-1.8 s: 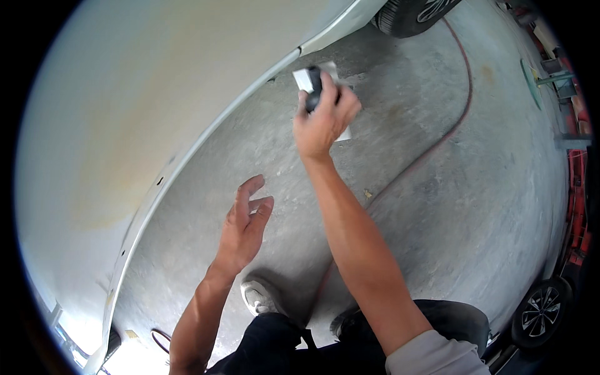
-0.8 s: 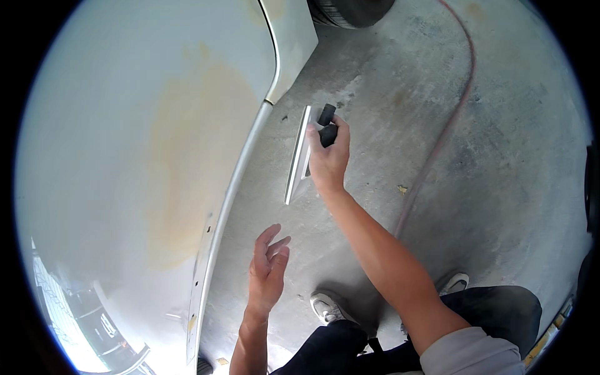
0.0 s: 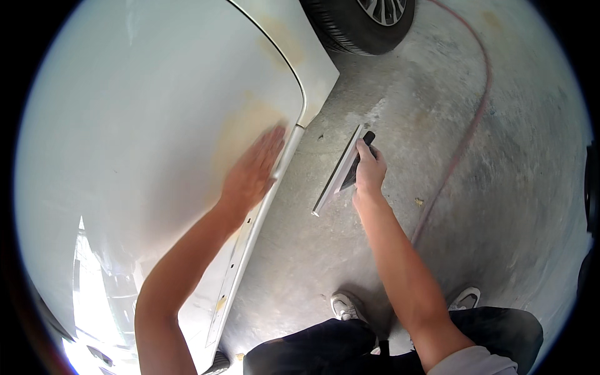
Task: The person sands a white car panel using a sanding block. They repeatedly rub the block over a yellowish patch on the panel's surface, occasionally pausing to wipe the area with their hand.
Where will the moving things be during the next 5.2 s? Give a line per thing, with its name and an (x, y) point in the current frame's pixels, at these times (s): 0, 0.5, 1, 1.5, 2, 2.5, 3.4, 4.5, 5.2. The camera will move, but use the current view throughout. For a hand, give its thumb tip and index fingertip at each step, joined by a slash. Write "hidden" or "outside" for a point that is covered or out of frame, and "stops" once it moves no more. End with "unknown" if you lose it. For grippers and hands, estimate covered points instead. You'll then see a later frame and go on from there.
white sanding block with black handle: (344, 169) (354, 181) (353, 180) (338, 195) (338, 199) (340, 185) (343, 191) (309, 245) (289, 199)
left hand: (279, 178)/(285, 137) (283, 175)/(291, 137) (244, 271)/(247, 243) (244, 254)/(249, 226) (284, 153)/(289, 109) (247, 212)/(248, 172) (256, 197)/(258, 156) (271, 239)/(289, 202) (266, 202)/(262, 216)
right hand: (362, 142)/(362, 147) (371, 154)/(366, 159) (370, 153)/(367, 158) (354, 172)/(351, 177) (357, 174)/(352, 179) (359, 163)/(356, 167) (360, 167)/(354, 173) (302, 207)/(288, 217) (283, 233)/(281, 207)

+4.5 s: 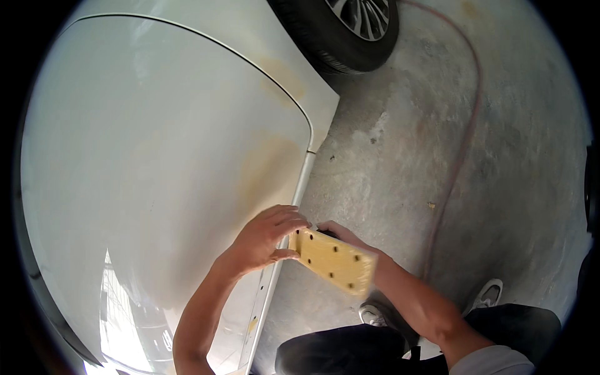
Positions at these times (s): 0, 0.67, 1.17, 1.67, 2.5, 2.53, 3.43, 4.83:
white sanding block with black handle: (332, 260) (308, 219) (280, 207) (273, 192) (294, 183) (291, 185) (290, 173) (265, 185)
left hand: (295, 258)/(308, 222) (287, 224)/(285, 238) (125, 306)/(119, 270) (91, 314)/(77, 294) (89, 320)/(73, 297) (89, 320)/(73, 297) (88, 317)/(73, 293) (87, 313)/(73, 291)
right hand: (321, 225)/(309, 236) (306, 251)/(302, 227) (289, 194)/(310, 183) (271, 179)/(299, 169) (293, 166)/(320, 158) (290, 168)/(317, 160) (280, 158)/(309, 149) (278, 165)/(305, 159)

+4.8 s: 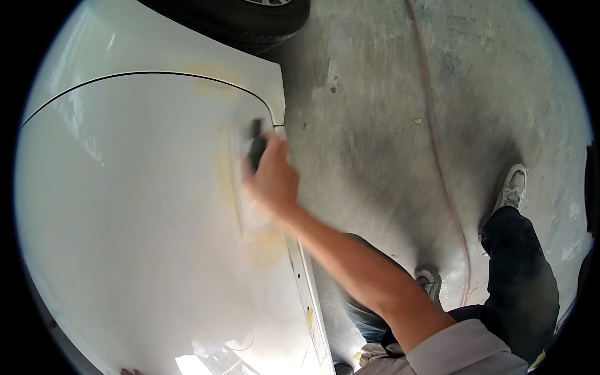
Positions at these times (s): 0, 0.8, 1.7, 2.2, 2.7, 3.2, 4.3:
white sanding block with black handle: (249, 178) (286, 156) (245, 224) (252, 212) (245, 182) (246, 199) (258, 172)
right hand: (251, 154)/(274, 135) (289, 134)/(303, 123) (261, 240)/(254, 196) (248, 219)/(248, 187) (247, 178)/(246, 148) (249, 192)/(251, 160) (255, 175)/(261, 146)

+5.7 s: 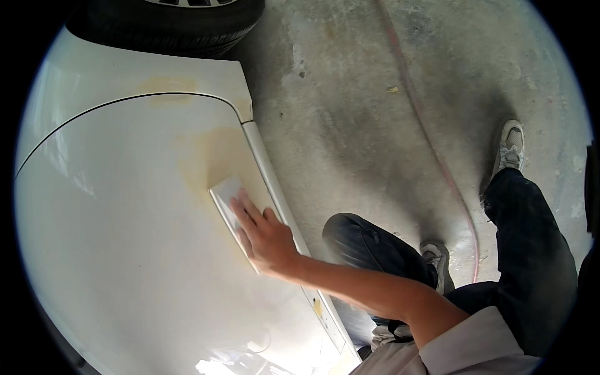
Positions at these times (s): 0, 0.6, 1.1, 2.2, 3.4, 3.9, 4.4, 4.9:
white sanding block with black handle: (241, 223) (246, 162) (249, 202) (251, 246) (276, 175) (287, 211) (287, 203) (330, 164)
right hand: (238, 226)/(234, 196) (243, 168)/(242, 140) (245, 198)/(242, 170) (250, 248)/(244, 220) (275, 171)/(272, 159) (283, 191)/(280, 176) (284, 193)/(279, 180) (340, 147)/(328, 146)

